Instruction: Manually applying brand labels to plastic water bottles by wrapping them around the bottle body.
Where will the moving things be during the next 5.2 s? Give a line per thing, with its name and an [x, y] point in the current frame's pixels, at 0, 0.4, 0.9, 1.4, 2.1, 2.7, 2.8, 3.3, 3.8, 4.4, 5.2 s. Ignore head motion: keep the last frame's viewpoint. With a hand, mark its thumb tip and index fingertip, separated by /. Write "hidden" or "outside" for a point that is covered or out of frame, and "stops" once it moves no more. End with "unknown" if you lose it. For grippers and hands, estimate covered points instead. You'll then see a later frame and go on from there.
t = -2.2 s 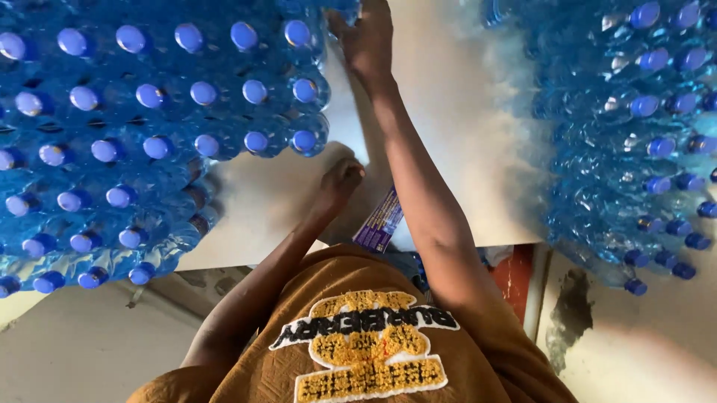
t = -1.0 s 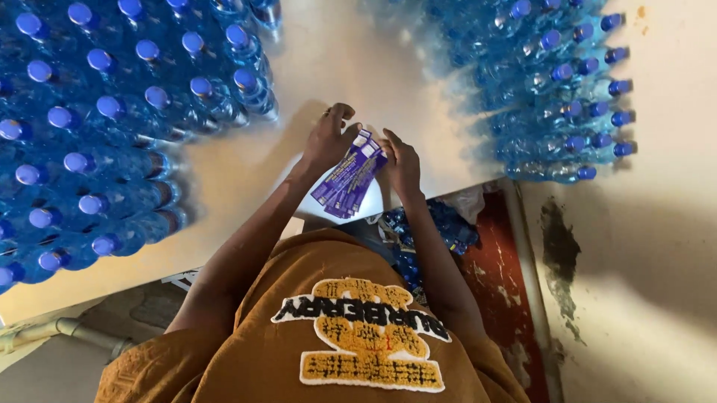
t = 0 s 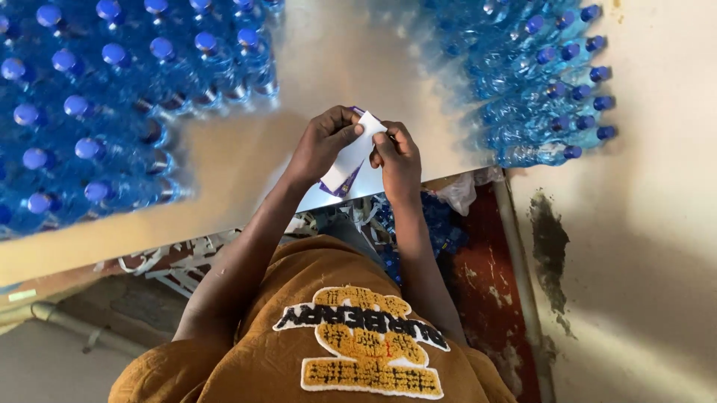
blue-capped water bottle: hidden hidden hidden hidden hidden hidden hidden hidden hidden outside [346, 36]
purple brand label: [352, 152] [319, 162] [299, 201] [306, 209] [331, 216] [318, 219] [309, 209] [275, 219] [292, 121] [424, 137] [341, 88]
white backing paper strip: hidden hidden hidden hidden hidden [341, 214] [354, 257] hidden hidden hidden hidden
left hand: [366, 126]/[366, 125] [322, 141]/[320, 135] [299, 160]/[295, 165] [314, 181]/[302, 186] [329, 219]/[325, 195] [308, 197]/[301, 197] [308, 201]/[302, 197] [302, 202]/[300, 200] [323, 180]/[314, 154] [418, 7]/outside [348, 74]/[329, 73]
right hand: [380, 133]/[374, 128] [335, 150]/[332, 154] [305, 174]/[300, 180] [323, 188]/[316, 194] [354, 223]/[348, 223] [350, 210]/[348, 208] [345, 211]/[341, 206] [334, 202]/[324, 200] [357, 201]/[349, 198] [457, 169]/[452, 172] [378, 92]/[379, 96]

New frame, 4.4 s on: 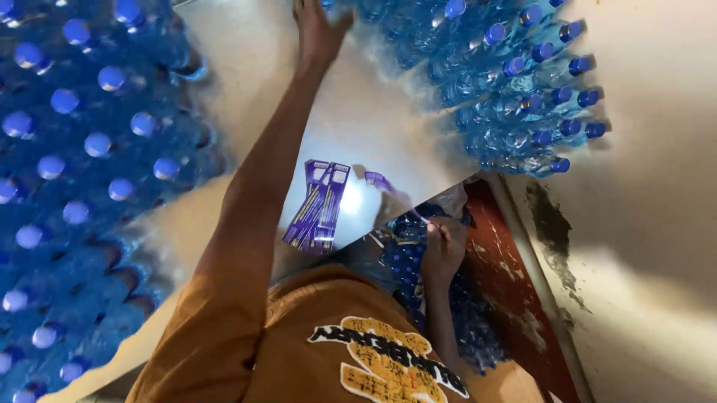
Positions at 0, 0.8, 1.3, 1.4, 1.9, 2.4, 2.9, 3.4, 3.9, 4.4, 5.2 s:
blue-capped water bottle: [333, 7] [278, 103] [278, 103] [278, 103] [278, 103] [278, 109] [265, 115] [274, 118] [304, 100] [339, 112] [294, 106]
purple brand label: [392, 193] [291, 156] [289, 154] [289, 153] [288, 151] [287, 151] [276, 150] [283, 150] [273, 141] [302, 162] [272, 144]
left hand: [355, 30]/outside [292, 145]/[273, 145] [274, 144]/[270, 145] [276, 144]/[270, 146] [276, 135]/[265, 147] [264, 143]/[261, 148] [275, 153]/[274, 158] [259, 149]/[259, 152] [281, 142]/[270, 128] [311, 155]/[295, 147] [248, 159]/[250, 149]
right hand: [434, 225]/[430, 225] [332, 148]/[335, 148] [326, 149]/[327, 148] [326, 147]/[327, 146] [326, 141]/[326, 142] [305, 133]/[304, 133] [284, 116]/[274, 122] [275, 108]/[272, 107] [321, 88]/[292, 80] [381, 99]/[322, 92] [282, 112]/[285, 107]

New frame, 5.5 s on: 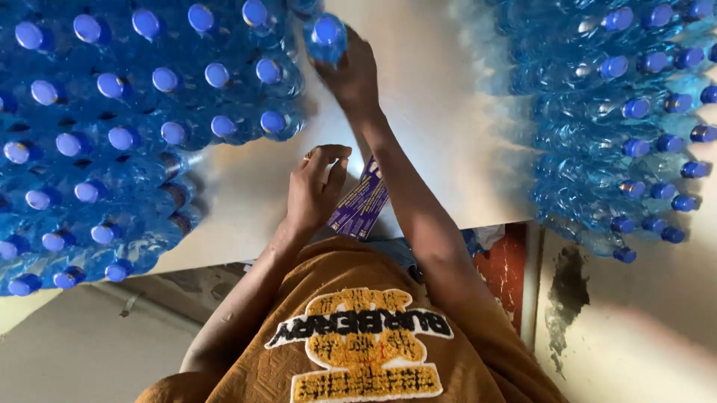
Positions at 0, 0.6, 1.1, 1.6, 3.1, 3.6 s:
blue-capped water bottle: [327, 45] [313, 39] [313, 39] [313, 39] hidden hidden
purple brand label: hidden hidden [382, 197] [384, 229] [162, 314] [252, 299]
left hand: [341, 161]/[346, 154] [326, 163]/[331, 157] [352, 191]/[355, 186] [388, 212]/[395, 209] [157, 320]/[137, 316] [261, 311]/[244, 289]
right hand: [310, 57]/[321, 43] [368, 157]/[382, 140] [398, 185]/[410, 169] [401, 224]/[402, 222] [314, 281]/[314, 259] [255, 296]/[256, 289]

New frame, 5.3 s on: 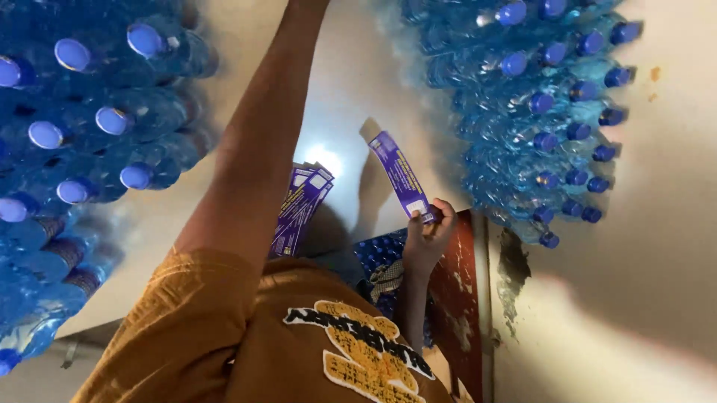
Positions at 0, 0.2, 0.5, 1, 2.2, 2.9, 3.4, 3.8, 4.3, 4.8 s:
blue-capped water bottle: hidden [325, 35] [324, 95] [323, 103] [323, 111] [292, 106] [342, 103] [384, 139] [384, 159] [247, 119]
purple brand label: [398, 174] [385, 158] [328, 116] [308, 142] [313, 138] [283, 137] [297, 133] [327, 181] [332, 202] hidden
right hand: [414, 210]/[434, 202] [410, 182]/[421, 179] [370, 149]/[384, 138] [356, 146]/[358, 147] [346, 126]/[337, 125] [294, 141]/[290, 110] [372, 92]/[336, 68] [445, 129]/[383, 105] [441, 151]/[381, 118] [222, 130]/[238, 98]

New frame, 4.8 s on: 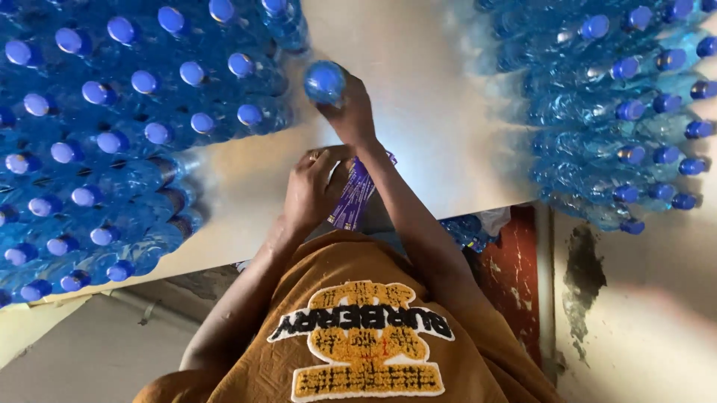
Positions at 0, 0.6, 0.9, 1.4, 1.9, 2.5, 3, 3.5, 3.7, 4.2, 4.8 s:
stack of purple labels: [356, 193] [354, 185] [355, 186] [365, 178] stops
blue-capped water bottle: [326, 87] [298, 68] [298, 68] [298, 68] [298, 68] hidden hidden hidden hidden hidden hidden
purple brand label: hidden hidden [362, 178] [391, 196] [371, 231] [297, 271] [267, 317] [194, 270] [97, 324] [221, 304] [368, 241]
white backing paper strip: hidden hidden hidden hidden hidden hidden hidden [262, 259] [292, 271] hidden hidden
left hand: [348, 160]/[350, 155] [319, 167]/[324, 162] [342, 170]/[347, 166] [396, 184]/[407, 186] [386, 214]/[391, 210] [278, 261]/[282, 257] [255, 348]/[259, 343] [151, 304]/[159, 294] [66, 327]/[64, 324] [230, 300]/[223, 289] [245, 284]/[236, 282]
right hand: [305, 95]/[321, 67] [359, 152]/[372, 135] [381, 146]/[377, 142] [406, 192]/[399, 187] [410, 213]/[400, 203] [320, 269]/[317, 261] [281, 291]/[277, 291] [265, 270]/[275, 251] [302, 273]/[308, 253] [225, 310]/[229, 301] [417, 232]/[416, 230]

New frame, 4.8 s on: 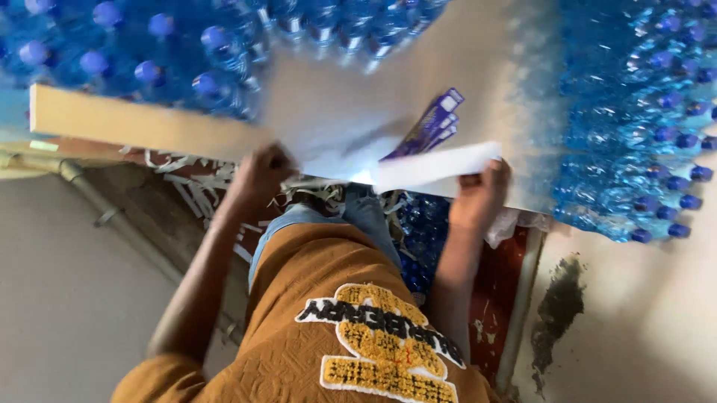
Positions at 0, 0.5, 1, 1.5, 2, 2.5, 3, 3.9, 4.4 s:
blue-capped water bottle: hidden hidden hidden [500, 119] [482, 125] [482, 125] [478, 126] [469, 91] [548, 69]
purple brand label: [437, 166] [537, 206] [552, 191] [492, 127] [464, 142] [459, 143] [458, 141] [449, 108] [507, 75]
left hand: [299, 172]/[287, 168] [501, 131]/[499, 103] unknown
right hand: [494, 161]/[491, 161] [533, 241]/[524, 236] [551, 223]/[555, 229] [522, 157]/[511, 159] [494, 157]/[486, 162] [490, 158]/[478, 162] [488, 150]/[478, 151] [474, 105]/[460, 99] [549, 71]/[541, 55]

